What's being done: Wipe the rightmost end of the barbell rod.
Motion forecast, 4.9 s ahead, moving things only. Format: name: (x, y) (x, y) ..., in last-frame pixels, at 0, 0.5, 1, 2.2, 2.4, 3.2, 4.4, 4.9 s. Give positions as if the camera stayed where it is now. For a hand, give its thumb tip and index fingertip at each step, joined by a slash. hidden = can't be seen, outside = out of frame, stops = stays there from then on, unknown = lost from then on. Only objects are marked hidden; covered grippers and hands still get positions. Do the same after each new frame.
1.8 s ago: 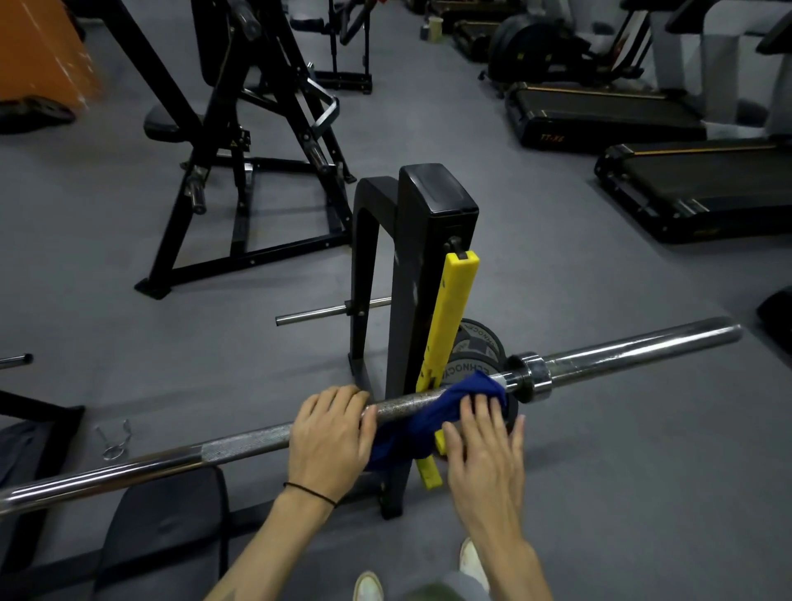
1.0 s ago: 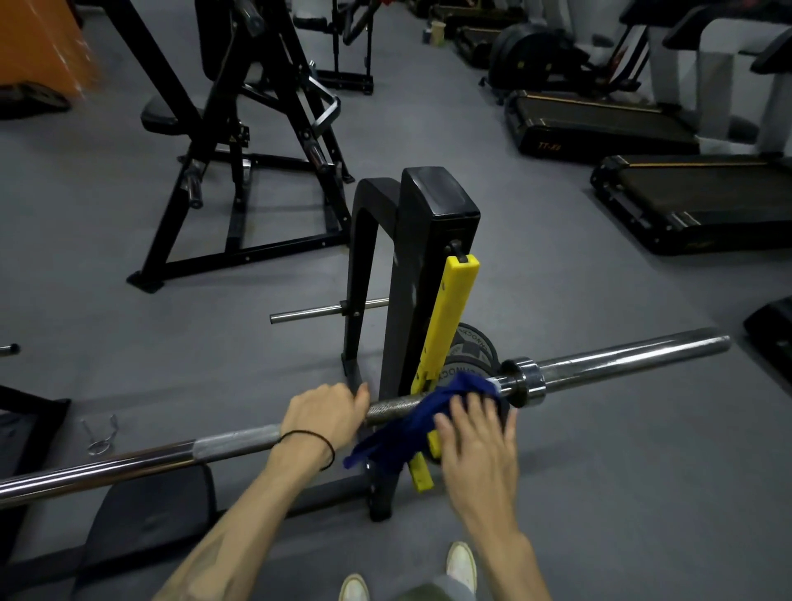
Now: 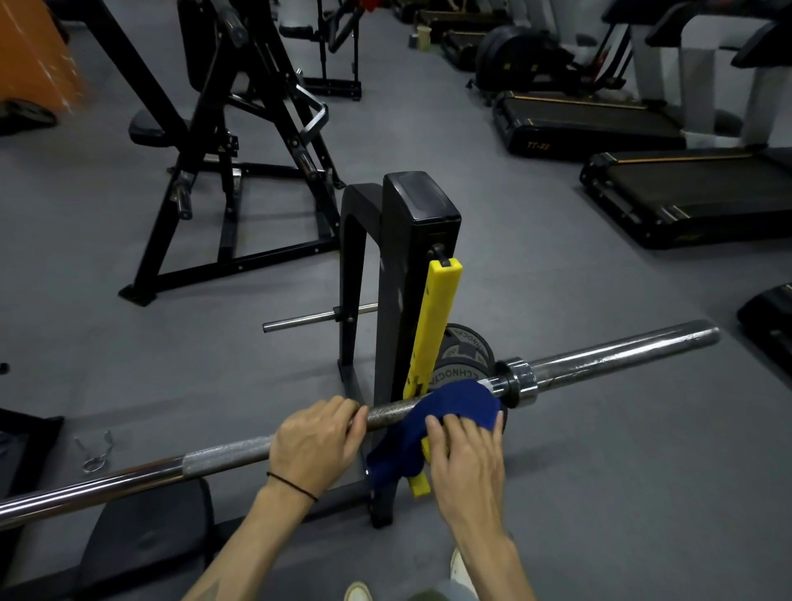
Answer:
blue cloth: (438, 421) (429, 422) (432, 421) (545, 403) (665, 390) (478, 390) (472, 404) (473, 402)
steel barbell: (384, 415) (382, 415) (384, 415) (395, 414) stops
left hand: (362, 406)/(347, 424) (362, 401)/(344, 429) (378, 425)/(359, 407) (371, 400)/(359, 399) (380, 403)/(364, 404) (378, 397)/(358, 420) (367, 406)/(363, 409) (384, 407)/(373, 407)
right hand: (437, 414)/(435, 427) (427, 422)/(436, 430) (402, 430)/(419, 427) (573, 405)/(595, 359) (653, 394)/(697, 333) (441, 387)/(436, 379) (421, 425)/(430, 382) (468, 406)/(481, 371)

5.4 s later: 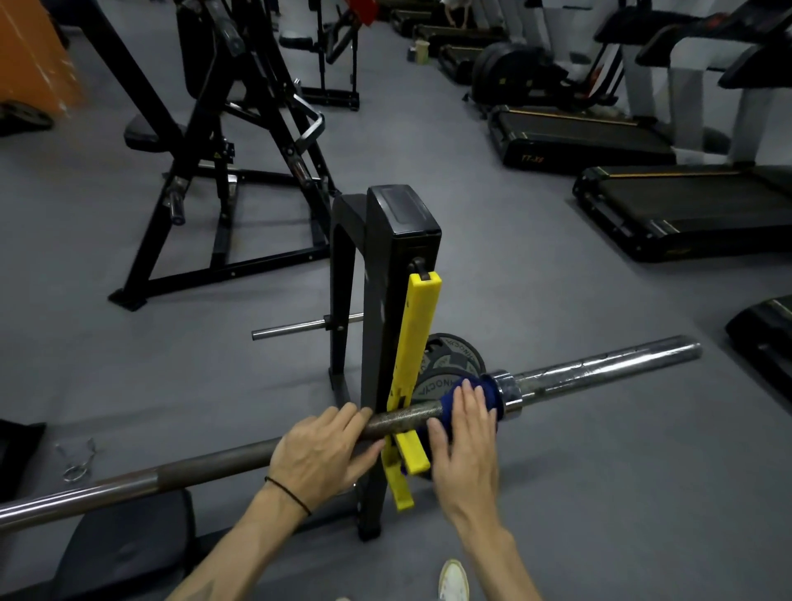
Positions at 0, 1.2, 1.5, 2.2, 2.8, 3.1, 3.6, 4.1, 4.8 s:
blue cloth: (465, 404) (468, 412) (467, 408) (463, 410) (455, 411) (454, 412) (457, 422) stops
left hand: (381, 437)/(363, 412) (370, 452)/(370, 406) (373, 447)/(372, 407) (398, 418)/(369, 414) (363, 439)/(363, 403) (363, 437)/(362, 398) (375, 433)/(353, 414) (379, 403)/(353, 425) (374, 427)/(356, 417)
right hand: (432, 415)/(455, 383) (422, 425)/(447, 389) (447, 419)/(470, 385) (453, 418)/(473, 384) (414, 446)/(426, 402) (392, 455)/(414, 403) (448, 429)/(461, 392) (459, 410)/(473, 382) (459, 429)/(469, 394)

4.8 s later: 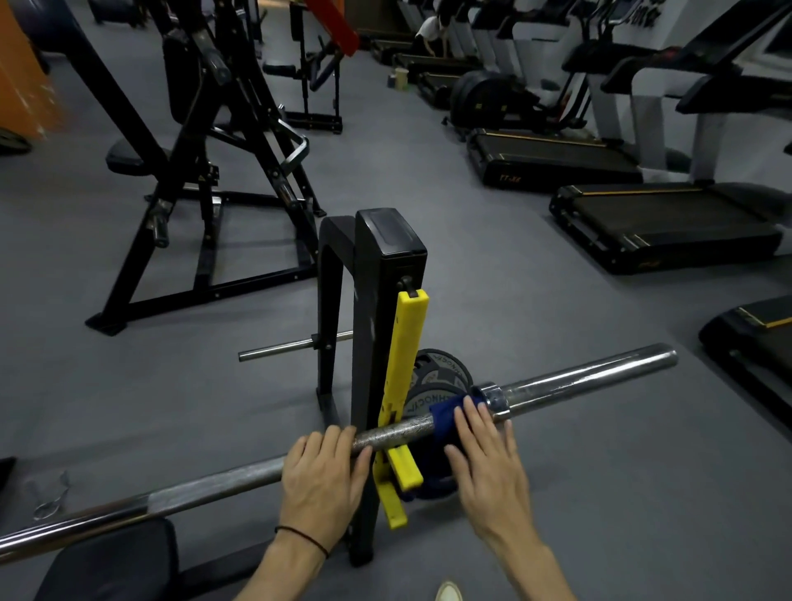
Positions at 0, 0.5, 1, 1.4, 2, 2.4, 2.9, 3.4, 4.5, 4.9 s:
blue cloth: (450, 430) (449, 420) (452, 423) (442, 425) (450, 423) (449, 426) (462, 418) (508, 434) (553, 405) (546, 397)
steel barbell: (370, 441) (374, 439) (372, 440) (374, 439) (372, 441) (373, 439) (378, 440) (408, 429) (399, 432) (400, 432)
left hand: (367, 442)/(349, 434) (372, 437)/(345, 448) (375, 410)/(355, 449) (365, 435)/(354, 441) (380, 449)/(358, 428) (383, 447)/(358, 446) (388, 434)/(355, 438) (447, 459)/(448, 439) (453, 456)/(449, 424) (454, 453)/(454, 428)
right hand: (450, 441)/(459, 407) (398, 457)/(431, 416) (401, 449)/(416, 407) (420, 443)/(436, 403) (380, 460)/(409, 412) (387, 462)/(406, 414) (430, 441)/(431, 406) (576, 401)/(565, 395) (495, 411)/(496, 377) (502, 401)/(497, 378)

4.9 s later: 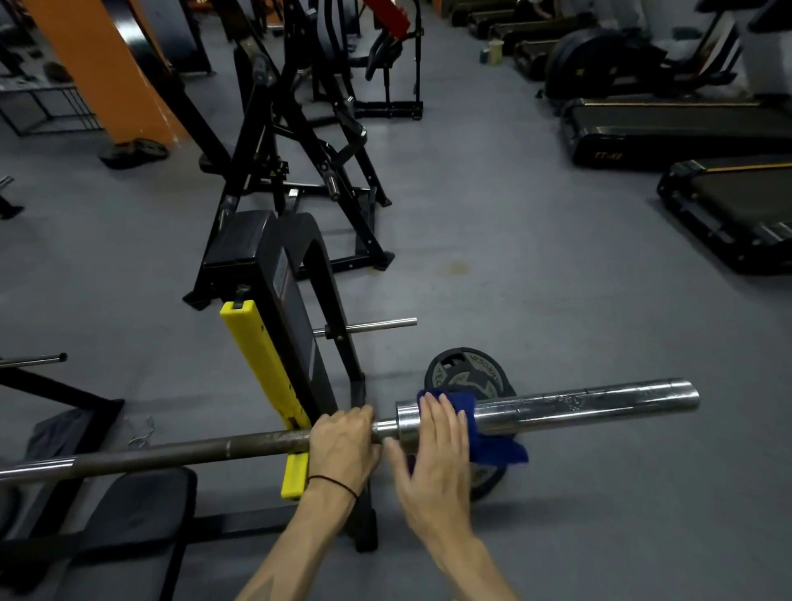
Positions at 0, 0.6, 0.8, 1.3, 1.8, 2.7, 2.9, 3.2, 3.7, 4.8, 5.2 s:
blue cloth: (468, 430) (478, 429) (482, 424) (487, 427) (484, 436) (502, 434) (501, 429) (530, 426) (503, 434) (494, 437) (490, 434)
steel barbell: (309, 440) (312, 438) (312, 440) (315, 438) (316, 438) (320, 439) stops
left hand: (369, 471)/(366, 445) (418, 457)/(387, 406) (425, 449)/(402, 394) (408, 405)/(391, 392) (419, 426)/(397, 396) (416, 423)/(399, 398) (408, 409)/(396, 402) (409, 402)/(396, 406) (420, 425)/(396, 393) (420, 434)/(412, 400) (427, 459)/(410, 398)
right hand: (402, 427)/(425, 398) (470, 437)/(483, 397) (416, 432)/(438, 397) (419, 438)/(430, 398) (486, 427)/(490, 395) (490, 420)/(491, 393) (430, 441)/(431, 404) (459, 427)/(466, 396) (424, 452)/(433, 408) (467, 433)/(464, 398) (449, 450)/(450, 407)

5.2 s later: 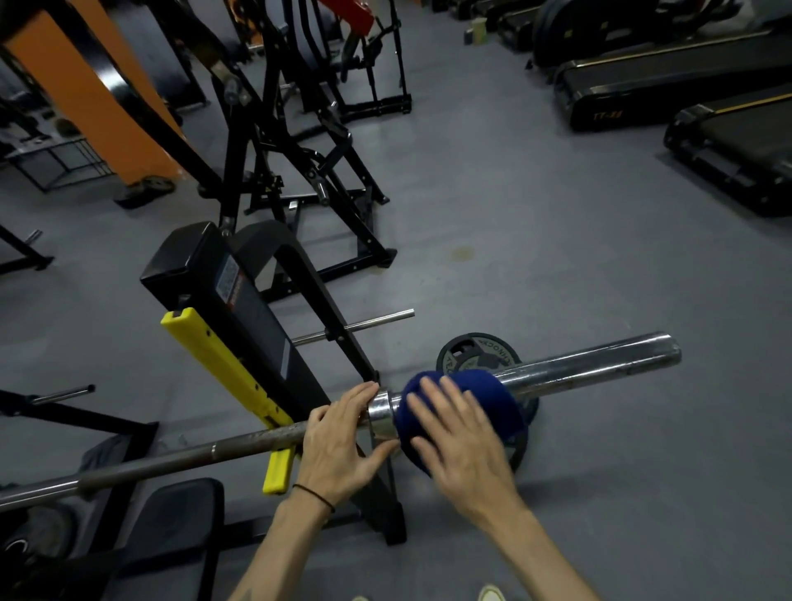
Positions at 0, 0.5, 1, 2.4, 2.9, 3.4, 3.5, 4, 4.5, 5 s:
blue cloth: (460, 411) (463, 413) (468, 420) (459, 413) (464, 414) (479, 408) (494, 407) (476, 408) (473, 421) (485, 410)
left hand: (398, 442)/(377, 385) (398, 442)/(377, 385) (392, 426)/(375, 383) (399, 439)/(380, 387) (382, 410)/(372, 383) (394, 424)/(372, 387) (388, 412)/(373, 388) (402, 438)/(376, 388) (399, 435)/(375, 386) (395, 424)/(372, 381)
right hand: (420, 431)/(419, 389) (439, 416)/(442, 378) (456, 413)/(456, 374) (441, 414)/(447, 374) (464, 400)/(471, 366) (486, 397)/(499, 364) (441, 415)/(461, 373) (412, 439)/(424, 391) (452, 434)/(449, 389) (486, 405)/(492, 367)

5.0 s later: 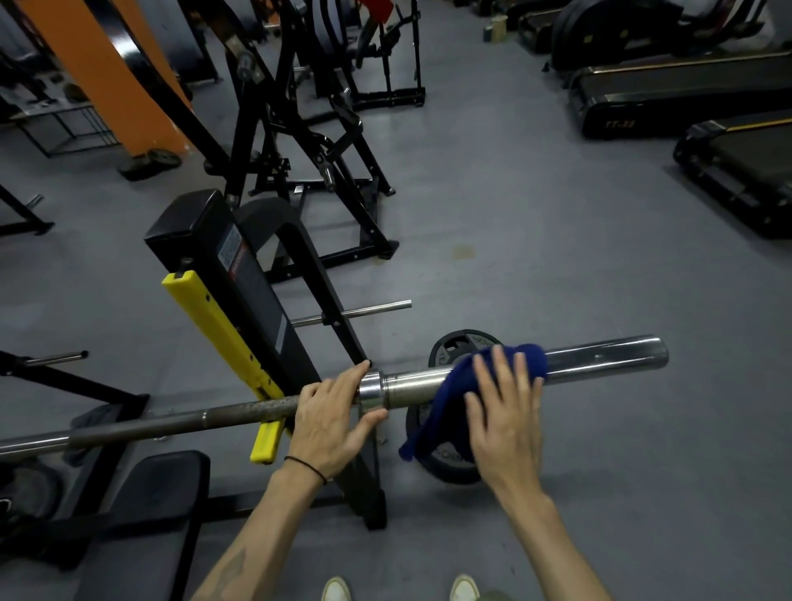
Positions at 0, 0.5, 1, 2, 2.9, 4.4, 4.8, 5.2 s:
blue cloth: (473, 397) (481, 390) (491, 392) (479, 391) (490, 390) (483, 395) (519, 383) (529, 384)
left hand: (384, 404)/(365, 361) (390, 422)/(368, 363) (387, 416)/(371, 359) (389, 423)/(371, 363) (396, 428)/(370, 368) (383, 399)/(368, 368) (404, 389)/(369, 366) (416, 409)/(393, 370)
right hand: (474, 392)/(484, 355) (460, 394)/(484, 357) (415, 423)/(433, 370) (485, 424)/(481, 356) (492, 417)/(503, 354) (425, 419)/(439, 369) (437, 411)/(458, 360) (450, 403)/(470, 359)

